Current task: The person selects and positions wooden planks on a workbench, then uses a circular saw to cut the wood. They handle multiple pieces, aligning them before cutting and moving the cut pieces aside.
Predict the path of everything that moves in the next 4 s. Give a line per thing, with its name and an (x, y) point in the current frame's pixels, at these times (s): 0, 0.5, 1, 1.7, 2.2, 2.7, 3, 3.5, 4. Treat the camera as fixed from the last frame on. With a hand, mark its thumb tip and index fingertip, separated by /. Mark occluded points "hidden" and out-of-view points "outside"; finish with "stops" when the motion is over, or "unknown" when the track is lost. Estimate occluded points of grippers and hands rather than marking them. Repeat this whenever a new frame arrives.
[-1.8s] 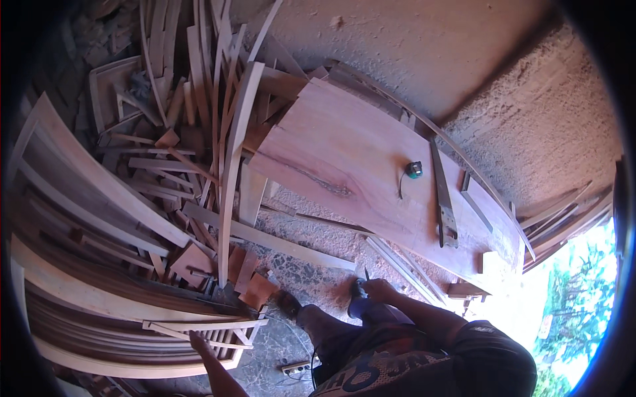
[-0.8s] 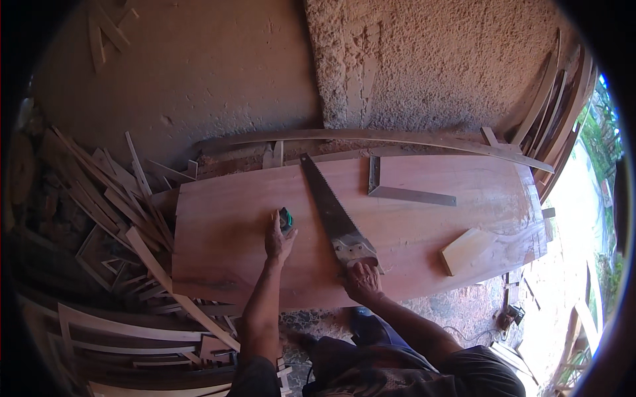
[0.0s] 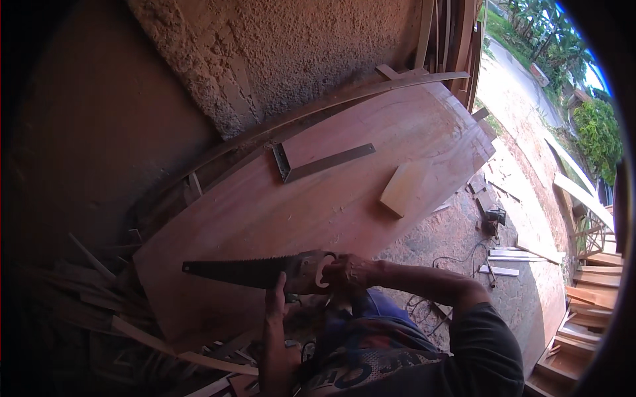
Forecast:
hand saw: (266, 273) (275, 368) outside (340, 384) (347, 361) (332, 353) (332, 353) (323, 350) (323, 350)
green tape measure: (288, 297) (339, 364) outside (362, 371) hidden hidden hidden (346, 352) (347, 352)
metal try square: (310, 167) (310, 167) (310, 167) (301, 160) (327, 292) (331, 320) (329, 321) (323, 317) (323, 317)
small angled wood block: (405, 189) (401, 198) (352, 303) (319, 346) stops
left hand: (278, 274)/(284, 270) (279, 369)/(281, 362) outside (344, 380)/(344, 375) (352, 348)/(356, 345) (343, 341)/(347, 342) (342, 345)/(345, 346) (350, 343)/(343, 353) (334, 314)/(335, 310)
right hand: (338, 283)/(326, 275) (419, 202)/(383, 194) (358, 323)/(323, 319) (301, 175)/(296, 161) (333, 280)/(331, 279) (336, 317)/(335, 314) (331, 317)/(330, 314) (342, 314)/(332, 310) (355, 309)/(347, 306)

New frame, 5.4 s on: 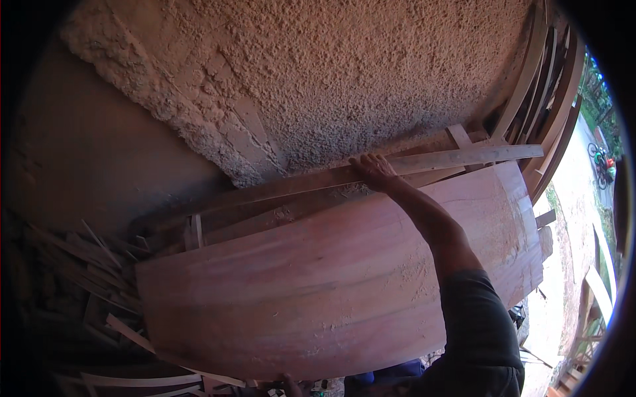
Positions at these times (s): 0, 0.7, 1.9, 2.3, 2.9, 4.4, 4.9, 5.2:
wide reddish wooden board: (343, 283) (273, 294) (294, 394) outside hidden (395, 284) (376, 268) (426, 261)
left hand: (286, 366)/(294, 364) (294, 364)/(306, 357) outside/(302, 377) outside/(271, 388) outside unknown
right hand: (365, 174)/(356, 158) (335, 204)/(350, 200) outside unknown

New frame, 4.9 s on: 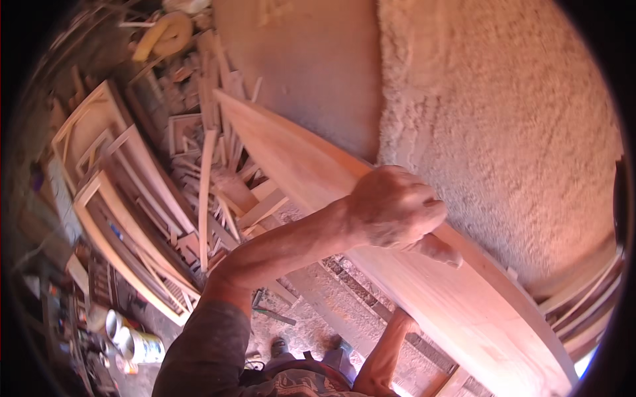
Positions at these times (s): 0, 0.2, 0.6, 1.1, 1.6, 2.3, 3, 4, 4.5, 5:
wide reddish wooden board: (407, 263) (414, 295) (449, 297) (399, 336) (378, 343) (380, 347) (338, 340) (364, 329) (356, 302) (372, 313)
left hand: (455, 268)/(415, 223) (433, 258)/(408, 215) (434, 247)/(413, 219) (295, 333)/(324, 306) (288, 345)/(309, 320) (265, 324)/(266, 291) (240, 329)/(246, 318) (278, 324)/(268, 306) (254, 289)/(268, 287) (263, 272)/(266, 274)
right hand: (432, 308)/(431, 298) (426, 310)/(428, 303) (420, 317)/(417, 312) unknown

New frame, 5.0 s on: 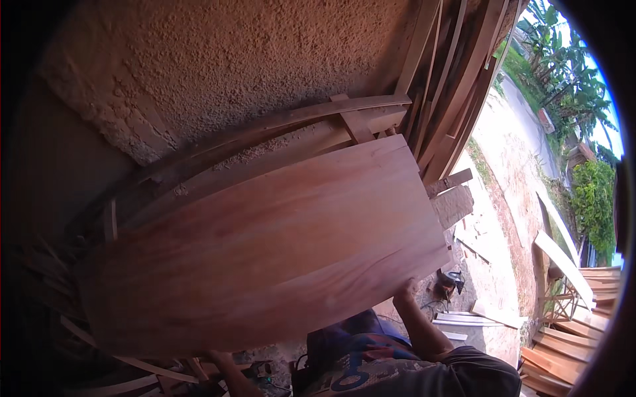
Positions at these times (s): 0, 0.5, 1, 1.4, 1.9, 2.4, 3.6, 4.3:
wide reddish wooden board: (278, 253) (311, 239) stops
left hand: (197, 341)/(202, 337) (279, 224)/(256, 218) (284, 218)/(260, 212) (285, 219)/(260, 215) (282, 219)/(262, 214) (339, 294)/(337, 283) outside outside
right hand: (416, 274)/(406, 270) (385, 203)/(387, 198) (331, 114)/(322, 98) (287, 117)/(276, 105) (238, 201)/(227, 185) (249, 265)/(240, 240) (264, 357)/(258, 353) (267, 356)/(262, 349)

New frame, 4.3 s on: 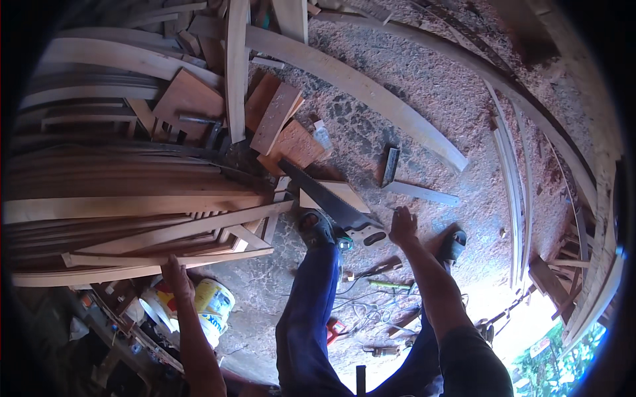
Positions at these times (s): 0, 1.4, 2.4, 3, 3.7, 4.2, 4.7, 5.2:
large wooden triangle square: (189, 241) (594, 325) (586, 324) (581, 319) (584, 313) stops
right hand: (393, 226)/(397, 211) (548, 380)/(547, 377) (542, 366)/(539, 363) (556, 366)/(559, 358) (560, 358)/(559, 352) (561, 354)/(559, 351) (561, 354)/(559, 352) (555, 370)/(553, 365)

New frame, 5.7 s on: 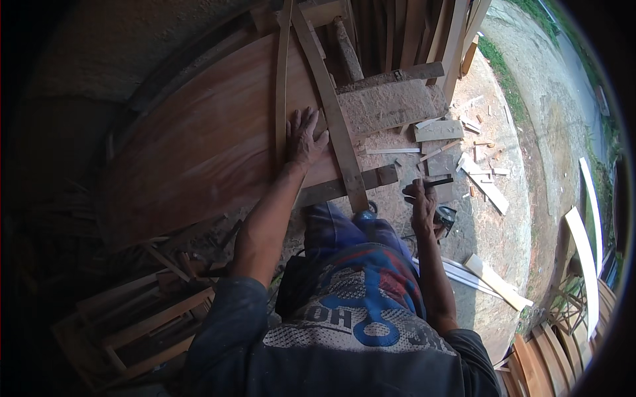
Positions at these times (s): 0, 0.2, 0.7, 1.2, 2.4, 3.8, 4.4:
dark pencil: (437, 183) (437, 182) (440, 176) (440, 169) hidden (348, 113) (365, 158)
right hand: (419, 181)/(414, 182) (419, 180)/(415, 182) (419, 174)/(417, 174) (422, 166)/(416, 167) (316, 32)/(315, 27) (354, 122)/(351, 119) (370, 169)/(371, 168)

